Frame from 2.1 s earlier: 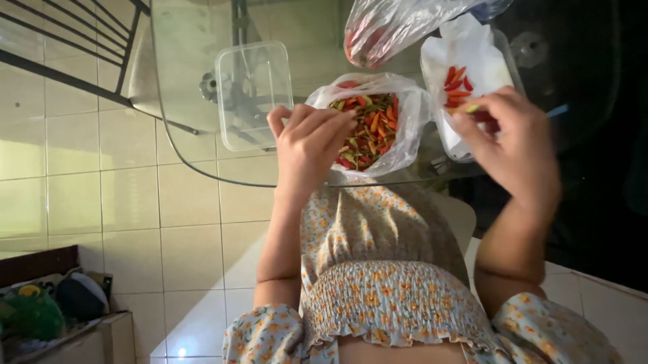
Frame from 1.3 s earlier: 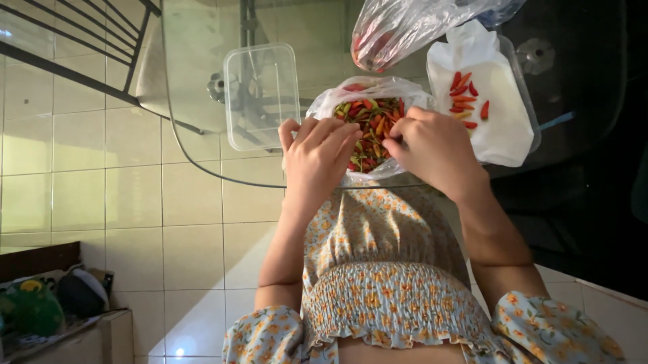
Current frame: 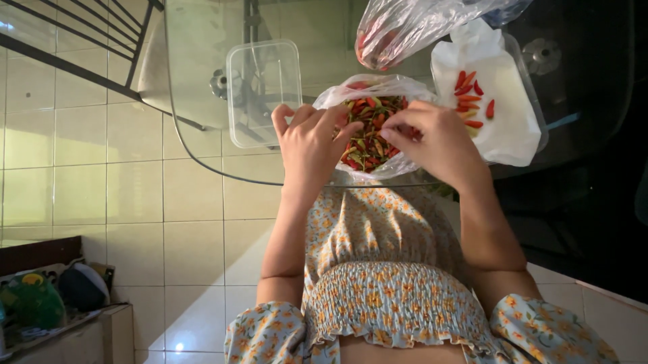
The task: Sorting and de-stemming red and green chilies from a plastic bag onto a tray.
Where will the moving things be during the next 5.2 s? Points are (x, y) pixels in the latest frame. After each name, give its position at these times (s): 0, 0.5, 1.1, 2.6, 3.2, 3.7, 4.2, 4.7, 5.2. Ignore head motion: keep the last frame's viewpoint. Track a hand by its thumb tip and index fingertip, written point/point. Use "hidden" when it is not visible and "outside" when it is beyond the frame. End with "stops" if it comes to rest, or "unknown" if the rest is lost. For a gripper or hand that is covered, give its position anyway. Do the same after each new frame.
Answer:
white plastic bag of chilies: (375, 127) (375, 127) (375, 127) (375, 127) (375, 127) (367, 125) (357, 124) (365, 125) (368, 129)
orange chili: hidden (385, 123) (383, 107) hidden hidden hidden hidden hidden hidden
left hand: (358, 122)/(344, 114) (367, 136)/(377, 121) (364, 119)/(363, 116) (354, 129)/(353, 129) (331, 121)/(330, 110) (318, 110)/(312, 83) (331, 139)/(303, 91) (337, 137)/(319, 96) (354, 160)/(352, 67)
right hand: (385, 136)/(387, 125) (388, 128)/(393, 117) (381, 112)/(376, 116) (480, 113)/(487, 103) (420, 104)/(425, 88) (417, 88)/(426, 81) (399, 78)/(407, 52) (429, 107)/(420, 74) (393, 177)/(399, 99)

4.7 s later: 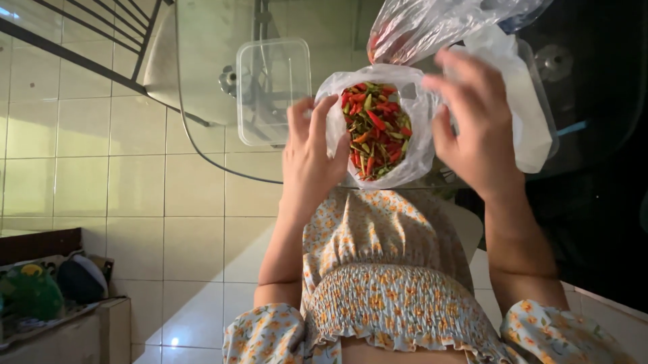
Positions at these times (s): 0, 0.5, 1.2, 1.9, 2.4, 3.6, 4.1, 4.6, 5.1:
long red chili: (376, 120) (376, 120) (379, 123) (401, 115) hidden hidden hidden hidden hidden
left hand: (346, 137)/(331, 96) (363, 161)/(365, 68) (352, 122)/(347, 109) (384, 137)/(384, 126) (368, 125)/(357, 116) (382, 132)/(386, 126) (377, 127)/(374, 122) (382, 140)/(396, 122) (384, 147)/(380, 136)
right hand: (440, 110)/(435, 77) (400, 180)/(410, 102) (376, 131)/(378, 116) (402, 123)/(401, 106) (439, 96)/(426, 86) (407, 106)/(406, 120) (415, 139)/(418, 131) (400, 146)/(411, 133) (387, 149)/(405, 137)

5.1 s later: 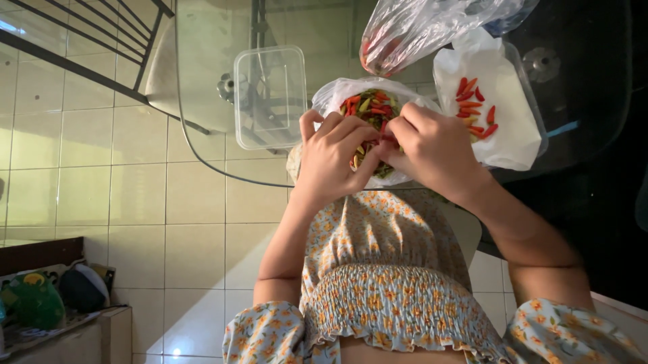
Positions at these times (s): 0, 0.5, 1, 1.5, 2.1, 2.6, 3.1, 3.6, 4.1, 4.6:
small red chili: hidden hidden hidden hidden (379, 117) (384, 113) (388, 101) hidden hidden hidden
orange-red chili: hidden hidden hidden hidden hidden hidden hidden (382, 133) (374, 121) hidden
left hand: (378, 148)/(374, 137) (364, 134)/(364, 133) (353, 139)/(355, 131) (362, 133)/(368, 123) (370, 122)/(366, 114) (368, 123)/(368, 119) (359, 112)/(360, 113) (357, 117)/(358, 109) (366, 125)/(366, 118) (369, 136)/(368, 125)
right hand: (382, 150)/(399, 138) (380, 137)/(386, 127) (374, 146)/(389, 132) (374, 137)/(391, 121) (388, 123)/(391, 116) (380, 116)/(384, 106) (410, 106)/(396, 104) (378, 140)/(383, 128) (378, 121)/(381, 113) (402, 101)/(395, 102)

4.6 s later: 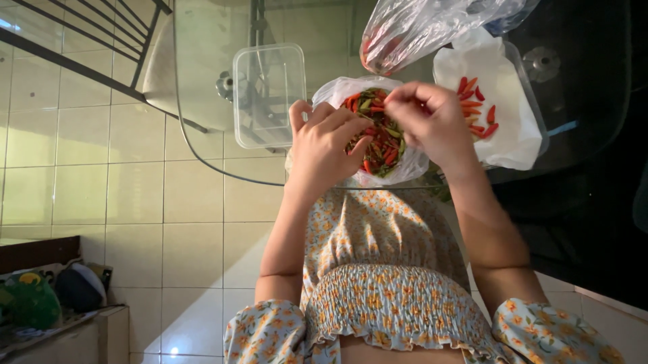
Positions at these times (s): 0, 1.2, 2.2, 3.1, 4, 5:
pale green chili: hidden hidden hidden (386, 118) (401, 126) hidden
left hand: (368, 135)/(368, 124) (370, 136)/(368, 131) (366, 125)/(362, 112) (367, 132)/(367, 132) (372, 137)/(370, 131) (357, 130)/(354, 131)
right hand: (402, 101)/(394, 102) (401, 99)/(392, 115) (374, 118)/(377, 113) (396, 110)/(386, 121) (381, 128)/(384, 125) (481, 98)/(494, 100)

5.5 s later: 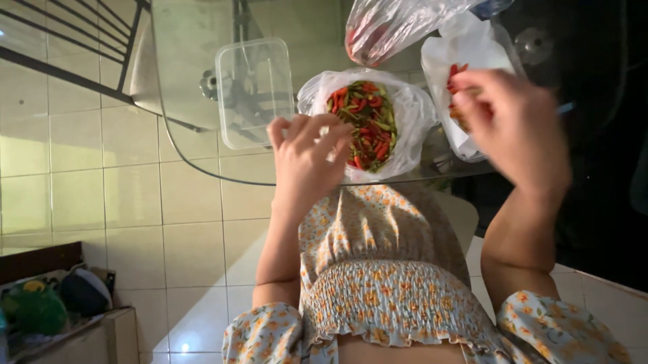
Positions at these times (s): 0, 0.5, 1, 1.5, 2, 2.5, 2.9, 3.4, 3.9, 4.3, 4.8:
red chili: hidden hidden hidden hidden hidden hidden hidden hidden (354, 170) (370, 153) (387, 142)
left hand: (346, 137)/(347, 129) (359, 194)/(367, 184) (361, 192)/(358, 185) (359, 168)/(357, 159) (347, 147)/(347, 143) (365, 151)/(359, 135) (376, 151)/(377, 142) (355, 134)/(351, 138) (340, 147)/(344, 136) (358, 160)/(357, 149) (367, 157)/(368, 149)
right hand: (455, 91)/(464, 81) (394, 187)/(404, 158) (398, 144)/(403, 139) (388, 152)/(392, 130) (397, 154)/(391, 134) (392, 147)/(394, 128) (389, 145)/(394, 135) (408, 131)/(416, 115) (362, 180)/(365, 171) (380, 161)/(381, 148) (383, 154)/(382, 148)

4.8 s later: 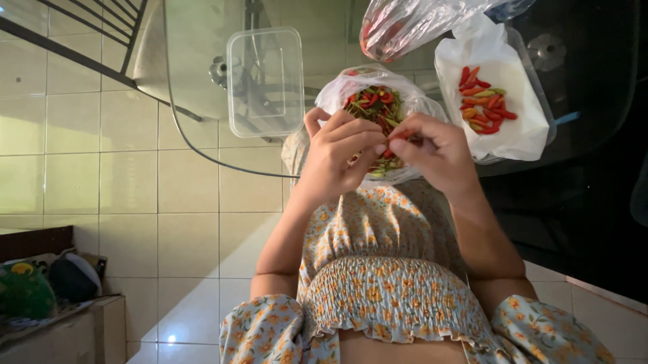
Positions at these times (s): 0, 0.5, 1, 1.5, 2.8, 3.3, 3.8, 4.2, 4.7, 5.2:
red chili: hidden (390, 150) (394, 141) (398, 126) hidden hidden hidden hidden hidden hidden
left hand: (378, 150)/(380, 142) (354, 130)/(361, 118) (379, 151)/(381, 144) (383, 136)/(387, 132) (386, 132)/(387, 124) (378, 128)/(384, 123) (376, 151)/(387, 146) (391, 148)/(397, 140) (375, 137)/(382, 123) (350, 137)/(348, 130)
right hand: (393, 148)/(393, 142) (397, 158)/(394, 144) (400, 151)/(401, 136) (405, 123)/(401, 129) (397, 125)/(401, 128) (401, 109)/(400, 132) (400, 132)/(405, 153) (404, 136)/(409, 149) (478, 89)/(480, 95) (435, 102)/(436, 90)

